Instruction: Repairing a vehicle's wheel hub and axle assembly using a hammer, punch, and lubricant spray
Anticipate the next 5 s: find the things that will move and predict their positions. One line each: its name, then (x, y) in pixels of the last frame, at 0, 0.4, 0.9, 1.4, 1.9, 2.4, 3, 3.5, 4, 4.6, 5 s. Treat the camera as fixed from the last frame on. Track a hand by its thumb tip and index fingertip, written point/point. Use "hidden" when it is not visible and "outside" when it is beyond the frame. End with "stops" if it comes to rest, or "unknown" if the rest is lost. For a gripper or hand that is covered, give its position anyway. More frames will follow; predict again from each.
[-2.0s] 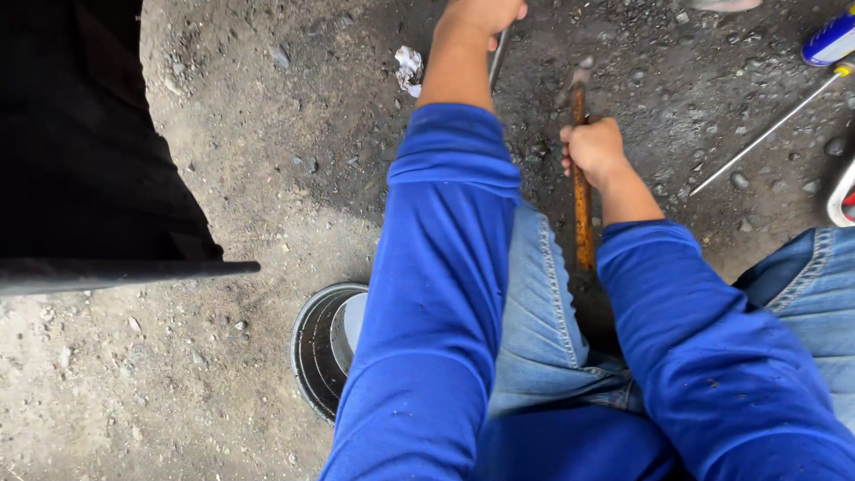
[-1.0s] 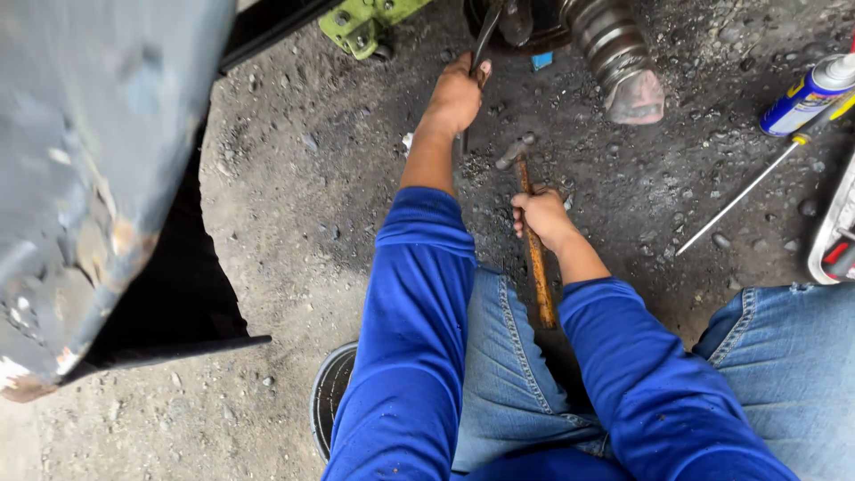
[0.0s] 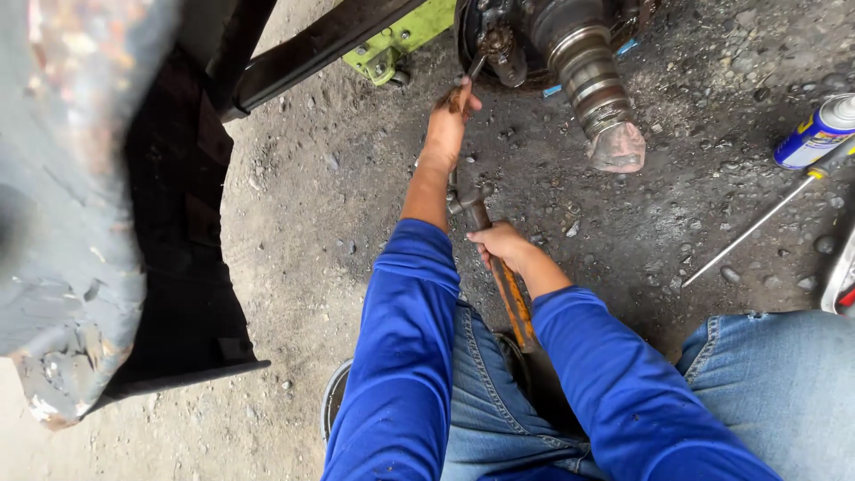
ball-peen hammer with orange handle: (496, 261) (523, 228) (604, 214) (559, 174) (445, 189) (415, 196) stops
steel flat-tipped punch: (457, 114) (456, 129) (530, 167) (537, 173) (435, 178) (404, 192) (416, 185) stops
blue lubricant spray can with red straw: (814, 135) (814, 135) (814, 135) (814, 135) (669, 156) (499, 196) (529, 155) (532, 155) (523, 153) (514, 141) (515, 136)
left hand: (467, 90)/(478, 108) (463, 86)/(469, 116) (567, 177)/(545, 188) (570, 200)/(566, 186) (467, 188)/(451, 183) (428, 190)/(417, 190) (438, 192)/(430, 181) stops
right hand: (470, 238)/(475, 241) (509, 224)/(518, 226) (622, 179)/(618, 181) (767, 146)/outside (653, 162)/(695, 136) (487, 188)/(515, 131) (515, 125)/(543, 91) (519, 120)/(543, 87) (500, 140)/(522, 110) (490, 134)/(503, 107) (493, 128)/(505, 100)

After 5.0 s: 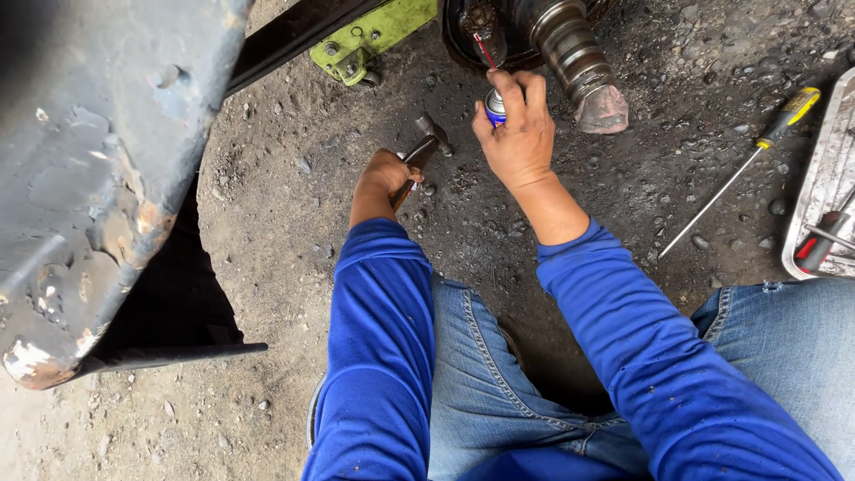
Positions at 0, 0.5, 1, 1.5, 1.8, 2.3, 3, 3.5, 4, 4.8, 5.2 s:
ball-peen hammer with orange handle: (403, 183) (404, 185) (403, 186) (406, 182) (409, 180) (425, 175) (451, 162) (473, 162) (506, 179) (516, 218) (493, 232)
steel flat-tipped punch: (395, 172) (397, 173) (396, 174) (399, 171) (403, 166) (421, 161) (440, 146) (459, 153) (496, 161) (439, 103) (443, 95)
blue lubricant spray can with red straw: (500, 112) (513, 119) (514, 120) (514, 121) (525, 162) (682, 126) (748, 109) (736, 132) stops
left hand: (423, 177)/(409, 173) (423, 178)/(409, 172) (423, 177)/(411, 172) (422, 177)/(412, 175) (426, 177)/(410, 175) (444, 174)/(431, 174) (467, 161)/(450, 156) (496, 161)/(476, 154) (531, 156)/(518, 162) (454, 76)/(456, 94) (454, 60)/(460, 93)
right hand: (481, 103)/(492, 72) (494, 106)/(517, 75) (500, 89)/(521, 55) (498, 91)/(517, 58) (506, 167)/(531, 120) (670, 123)/(738, 95) (708, 83)/(776, 55) (493, 179)/(486, 190) (529, 165)/(527, 156) (493, 189)/(497, 196) (474, 199)/(475, 206)

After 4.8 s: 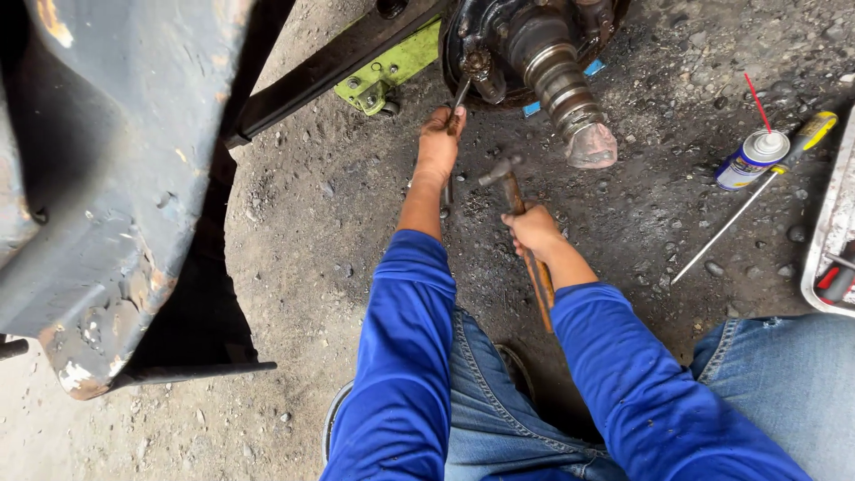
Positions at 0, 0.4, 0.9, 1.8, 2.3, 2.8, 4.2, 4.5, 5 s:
ball-peen hammer with orange handle: (526, 243) (504, 256) (497, 266) (488, 262) (491, 276) (497, 267) (491, 274) (486, 265) (510, 271)
left hand: (463, 110)/(466, 125) (462, 96)/(468, 126) (456, 96)/(462, 130) (455, 96)/(458, 129) (456, 94)/(458, 129) (454, 106)/(461, 117) (458, 84)/(459, 120) (463, 97)/(463, 89) (455, 103)/(465, 135)
right hand: (503, 215)/(508, 221) (485, 224)/(487, 230) (479, 255)/(482, 256) (468, 255)/(469, 256) (470, 269)/(472, 269) (475, 257)/(481, 263) (469, 264)/(473, 262) (470, 252)/(471, 256) (492, 249)/(499, 251)

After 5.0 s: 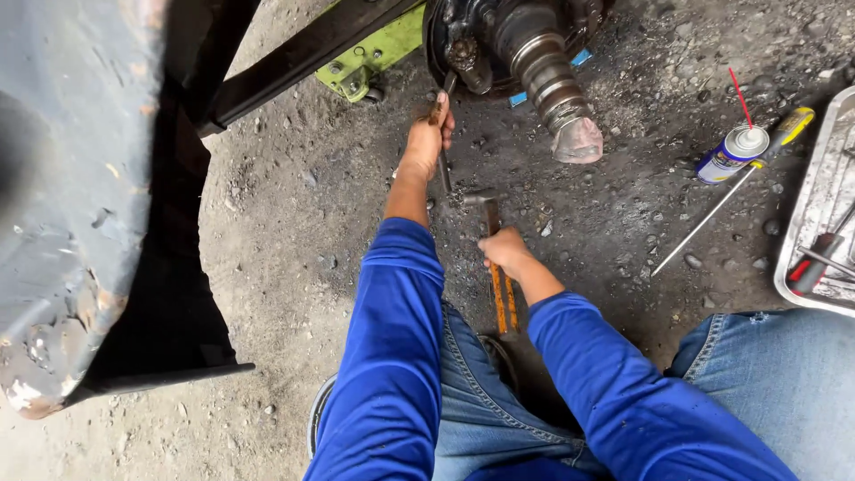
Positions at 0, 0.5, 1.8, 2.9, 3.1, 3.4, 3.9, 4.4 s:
ball-peen hammer with orange handle: (498, 265) (538, 220) (575, 202) (556, 227) (555, 229) (562, 237) (556, 241) (562, 233)
steel flat-tipped punch: (438, 131) (503, 138) (525, 90) (524, 83) (526, 83) stops
left hand: (445, 94)/(454, 127) (510, 110)/(512, 127) (547, 102)/(545, 106) (537, 96)/(542, 113) (533, 102)/(541, 106) (533, 91)/(537, 104) (537, 88)/(537, 97) (539, 100)/(545, 100)
right hand: (480, 242)/(487, 244) (527, 191)/(525, 198) (577, 170)/(584, 172) (543, 197)/(545, 199) (539, 200)/(546, 199) (555, 213)/(557, 213) (546, 217)/(545, 222) (552, 210)/(559, 208)

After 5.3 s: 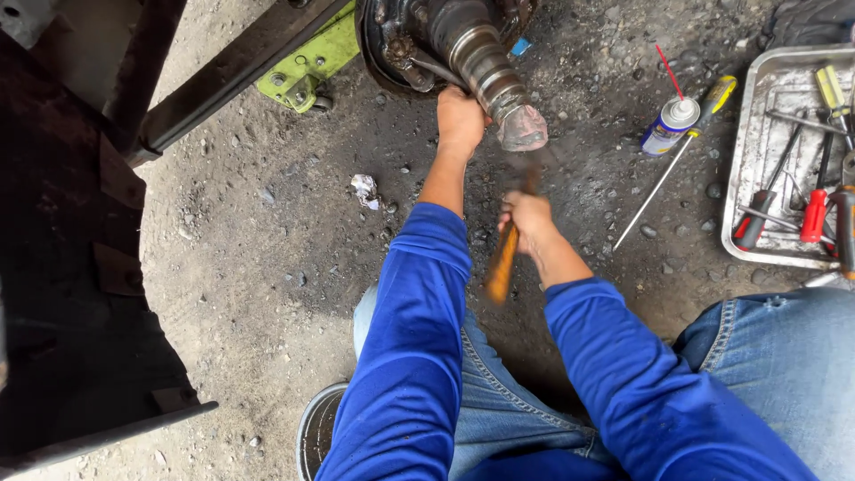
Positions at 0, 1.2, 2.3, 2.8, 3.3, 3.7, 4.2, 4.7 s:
ball-peen hammer with orange handle: (513, 224) (523, 222) (522, 231) (508, 236) (485, 245) (484, 246) (456, 237) (456, 248)
steel flat-tipped punch: (466, 91) (465, 90) (468, 87) (441, 155) (376, 132) (383, 116) stops
left hand: (479, 103)/(485, 101) (479, 102)/(483, 96) (479, 86)/(481, 91) (449, 162)/(451, 168) (391, 131)/(396, 141) (401, 108)/(401, 121) (409, 99)/(402, 115) (400, 103)/(398, 112)
right hand: (505, 200)/(508, 196) (514, 198)/(521, 195) (509, 202)/(510, 208) (494, 215)/(494, 219) (466, 231)/(467, 233) (464, 232)/(466, 234) (431, 215)/(434, 216) (427, 230)/(434, 229)

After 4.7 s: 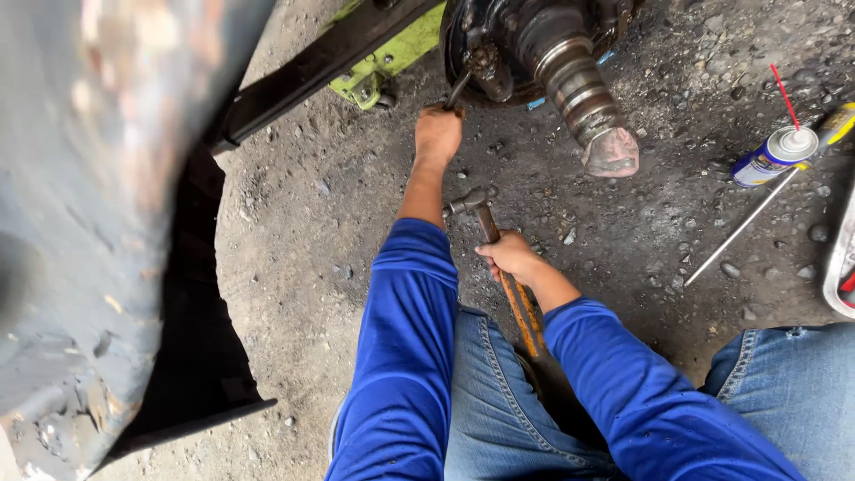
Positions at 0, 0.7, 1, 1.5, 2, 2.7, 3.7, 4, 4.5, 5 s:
ball-peen hammer with orange handle: (505, 271) (492, 257) (490, 257) (494, 289) (485, 277) (506, 272) (505, 289) (505, 266) (500, 277) (493, 265)
steel flat-tipped punch: (442, 124) (442, 127) (441, 129) (438, 127) (430, 141) (434, 132) (438, 128) (435, 121) (439, 126) (443, 129)
right hand: (476, 249)/(484, 248) (464, 240)/(467, 236) (460, 236)/(466, 234) (471, 271)/(474, 273) (461, 250)/(465, 256) (483, 270)/(491, 265) (491, 289)/(496, 284) (492, 276)/(495, 280) (487, 278)/(492, 278) (475, 267)/(483, 264)

